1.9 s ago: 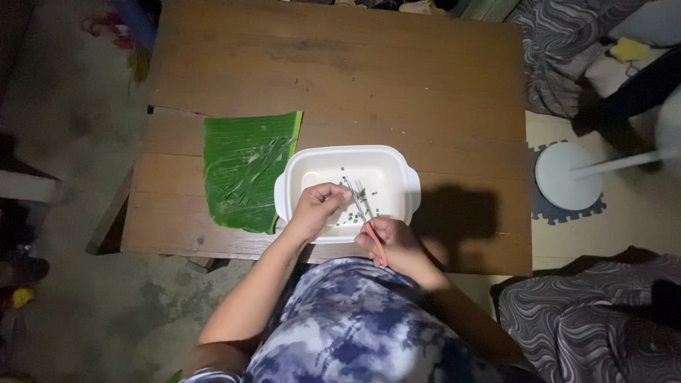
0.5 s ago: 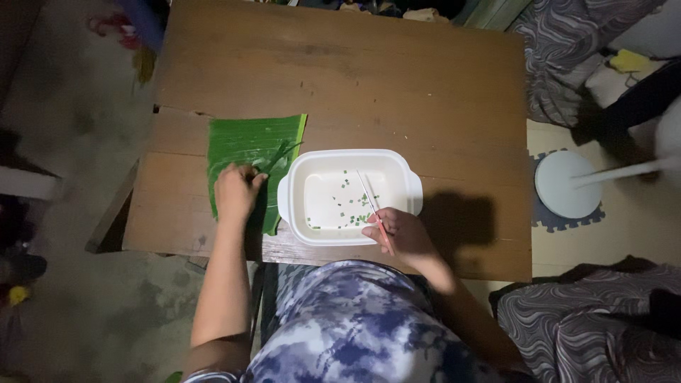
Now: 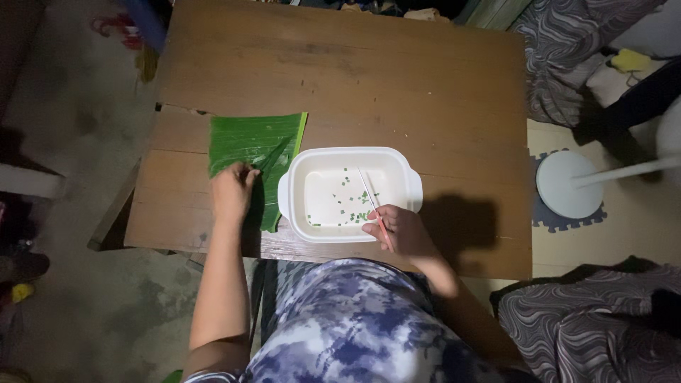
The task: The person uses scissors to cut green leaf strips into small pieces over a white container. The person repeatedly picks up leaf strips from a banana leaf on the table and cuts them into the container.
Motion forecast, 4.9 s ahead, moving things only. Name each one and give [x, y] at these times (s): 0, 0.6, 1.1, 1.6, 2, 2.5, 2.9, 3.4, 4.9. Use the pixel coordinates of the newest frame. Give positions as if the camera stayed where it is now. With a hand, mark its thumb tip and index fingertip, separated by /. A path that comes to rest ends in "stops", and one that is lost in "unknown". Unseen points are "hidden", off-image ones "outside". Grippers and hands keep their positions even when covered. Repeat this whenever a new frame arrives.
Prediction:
red-handled scissors: [378, 215] [374, 214] [374, 213] [373, 213] [372, 215] [370, 210] [370, 207] [383, 208] [382, 201]
green leaf strip: [266, 162] [251, 157] [265, 171] [294, 150] [321, 172] [323, 175] [330, 175] [343, 184] [336, 172]
left hand: [257, 171]/[250, 170] [251, 172]/[243, 172] [258, 168]/[259, 166] [283, 172]/[287, 176] [305, 179]/[308, 184] [310, 184]/[311, 190] [321, 187]/[320, 191] [325, 194]/[329, 191] [328, 183]/[332, 186]
right hand: [364, 228]/[369, 222] [363, 232]/[370, 221] [365, 234]/[369, 219] [363, 232]/[367, 219] [362, 232]/[367, 219] [360, 229]/[367, 214] [359, 225]/[366, 210] [365, 215]/[371, 205] [366, 217]/[373, 202]

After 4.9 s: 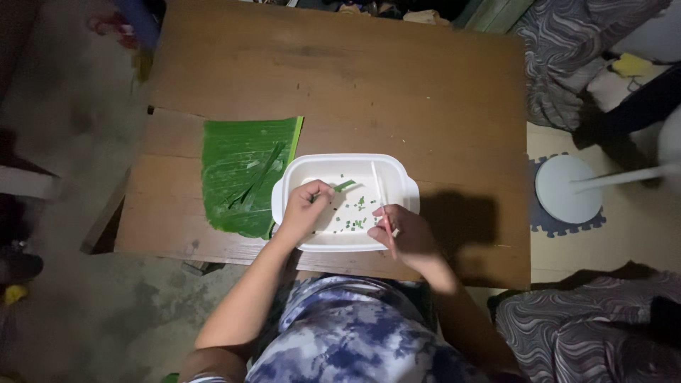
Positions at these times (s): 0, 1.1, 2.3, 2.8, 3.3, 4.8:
red-handled scissors: [384, 215] [379, 222] [390, 208] [378, 229] stops
white rectangular container: [345, 202] [345, 223] [351, 212] stops
left hand: [329, 195]/[333, 198] [328, 191]/[330, 191] [339, 190]/[341, 191] [338, 197]/[338, 198] [340, 202]/[343, 202] [344, 200]/[345, 203]
right hand: [367, 232]/[374, 216] [370, 239]/[370, 236] [381, 225]/[380, 217] [368, 246]/[370, 242] [365, 240]/[368, 241] [363, 239]/[368, 241]

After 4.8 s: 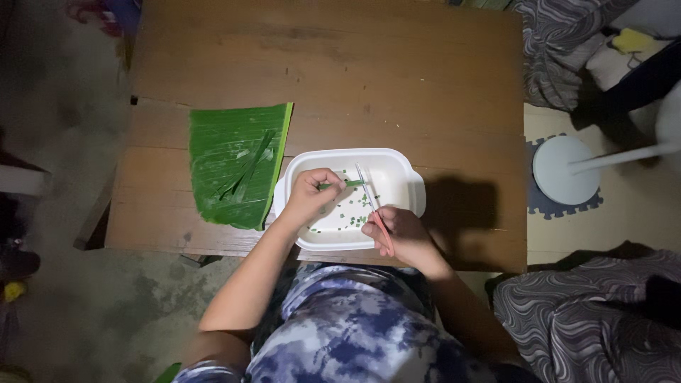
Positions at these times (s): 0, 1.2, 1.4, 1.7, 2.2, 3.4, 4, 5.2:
green leaf strip: [345, 184] [344, 184] [343, 183] [343, 184] [343, 183] [340, 184] [342, 204] [343, 185]
left hand: [341, 188]/[342, 191] [342, 188]/[342, 190] [342, 188]/[342, 190] [341, 188]/[342, 189] [340, 187]/[343, 188] [343, 186]/[344, 188] [354, 209]/[356, 210] [332, 189]/[337, 188]

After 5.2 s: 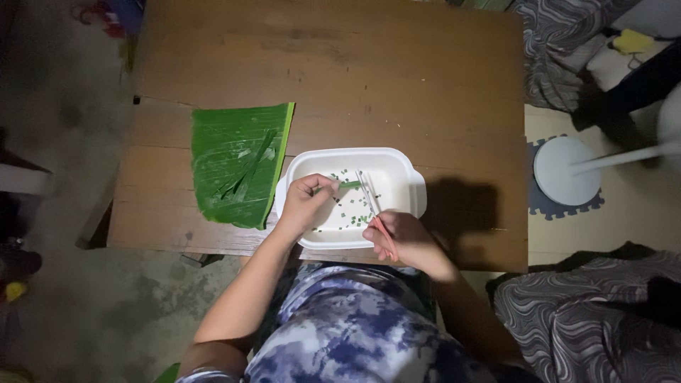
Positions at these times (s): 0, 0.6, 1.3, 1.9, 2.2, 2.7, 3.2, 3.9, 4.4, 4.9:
red-handled scissors: [377, 217] [370, 215] [370, 216] [369, 217] [367, 216] [375, 213] [373, 213] [373, 213] [369, 216] [380, 194]
green leaf strip: [343, 185] [342, 187] [342, 187] [341, 188] [341, 189] [341, 189] [341, 188] [339, 191] [337, 184] [345, 218]
left hand: [332, 190]/[336, 188] [331, 191]/[336, 189] [335, 191]/[338, 190] [334, 191]/[338, 190] [334, 194]/[339, 192] [336, 192]/[339, 192] [334, 191]/[338, 190] [334, 192]/[335, 193] [331, 187]/[337, 191] [353, 222]/[352, 227]
right hand: [364, 231]/[369, 235] [355, 228]/[364, 234] [355, 230]/[364, 234] [356, 233]/[365, 235] [354, 232]/[363, 236] [360, 228]/[368, 229] [359, 229]/[367, 228] [361, 233]/[363, 222] [370, 231]/[361, 223] [361, 216]/[365, 204]

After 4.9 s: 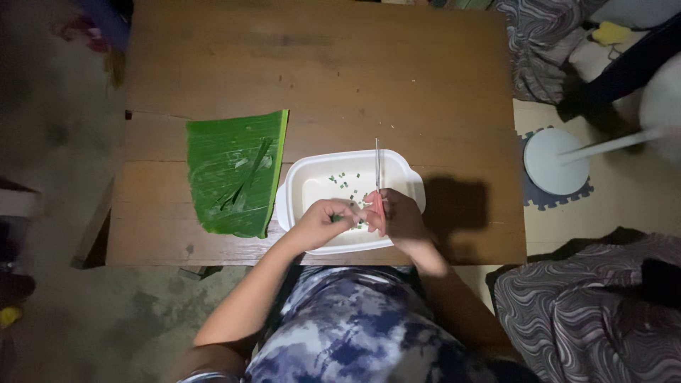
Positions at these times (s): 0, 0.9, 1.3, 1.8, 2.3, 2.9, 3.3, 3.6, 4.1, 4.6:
red-handled scissors: [379, 191] [391, 184] [412, 178] [400, 179] [386, 182] [376, 214] [373, 215] [372, 216] [377, 219] [370, 217]
green leaf strip: [346, 217] [350, 200] [349, 190] [339, 187] [332, 208] [320, 184] [325, 192] stops
left hand: [354, 220]/[353, 226] [341, 202]/[341, 200] [299, 175]/[307, 182] [285, 174]/[314, 173] [344, 211]/[345, 211] [325, 188]/[322, 193] [332, 196]/[330, 198] stops
right hand: [362, 214]/[365, 202] [373, 207]/[378, 196] [390, 199]/[392, 189] [378, 197]/[382, 187] [369, 204]/[373, 192] [383, 249]/[367, 220] [370, 237]/[361, 220] [370, 231]/[361, 221] [372, 231]/[363, 225] [369, 235]/[359, 224]

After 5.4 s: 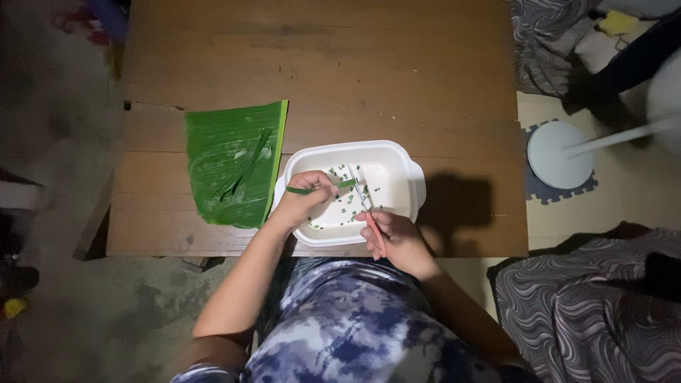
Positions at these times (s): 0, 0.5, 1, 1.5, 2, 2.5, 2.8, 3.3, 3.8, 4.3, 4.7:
red-handled scissors: [368, 213] [368, 215] [364, 213] [374, 207] [372, 197] [383, 190] [377, 207] [366, 207] [369, 207] [365, 208] [364, 211]
green leaf strip: [322, 187] [322, 187] [322, 188] [328, 201] [335, 212] [342, 201] [327, 182] stops
left hand: [333, 191]/[332, 196] [334, 190]/[331, 195] [335, 191]/[332, 196] [340, 209]/[339, 211] [344, 221]/[344, 222] [341, 205]/[342, 207] [326, 187]/[329, 184] stops
right hand: [367, 230]/[357, 220] [364, 232]/[357, 224] [362, 229]/[353, 222] [361, 226]/[365, 218] [356, 222]/[364, 205] [366, 215]/[370, 196] [374, 236]/[366, 208] [363, 220]/[353, 213] [365, 222]/[356, 212] [358, 226]/[352, 215] [360, 228]/[352, 219]

